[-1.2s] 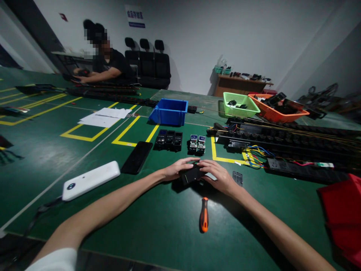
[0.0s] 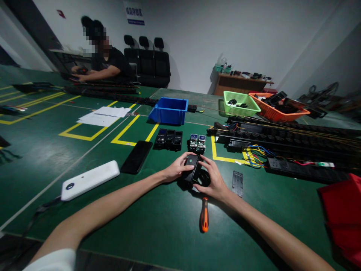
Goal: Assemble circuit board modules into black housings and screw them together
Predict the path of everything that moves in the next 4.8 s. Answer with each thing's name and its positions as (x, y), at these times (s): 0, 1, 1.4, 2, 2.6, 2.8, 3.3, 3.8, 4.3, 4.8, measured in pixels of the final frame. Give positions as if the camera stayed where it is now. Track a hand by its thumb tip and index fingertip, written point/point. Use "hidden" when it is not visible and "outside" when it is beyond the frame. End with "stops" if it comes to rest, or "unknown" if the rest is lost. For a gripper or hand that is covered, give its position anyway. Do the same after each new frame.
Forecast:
black device housing: (191, 169) (190, 172) (189, 171) (188, 168) (188, 167) (187, 168) (187, 168) (184, 164) stops
orange-handled screwdriver: (204, 211) (204, 211) (204, 211) (207, 198) (209, 164) (214, 163) (233, 159) (213, 156) stops
left hand: (194, 167)/(196, 155) (195, 167)/(196, 154) (195, 167)/(196, 157) (193, 164)/(192, 155) (191, 164)/(191, 155) (191, 164)/(191, 155) (191, 164)/(192, 155) (189, 160)/(189, 151) (191, 161)/(192, 152) (191, 161)/(192, 152)
right hand: (196, 185)/(199, 162) (194, 187)/(194, 164) (198, 182)/(196, 166) (212, 211)/(205, 192) (211, 163)/(209, 162) (218, 161)/(216, 160) (235, 158)/(234, 156) (215, 158)/(216, 153) (217, 159)/(220, 156) (216, 159)/(219, 157)

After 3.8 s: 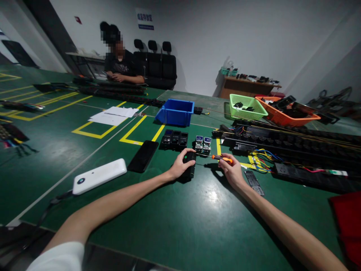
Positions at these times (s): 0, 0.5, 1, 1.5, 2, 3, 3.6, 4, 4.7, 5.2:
right hand: (221, 161)/(222, 156) (223, 162)/(226, 159) (222, 161)/(225, 160) (223, 161)/(224, 162) (225, 162)/(227, 159) (227, 163)/(229, 159) (227, 161)/(227, 162) stops

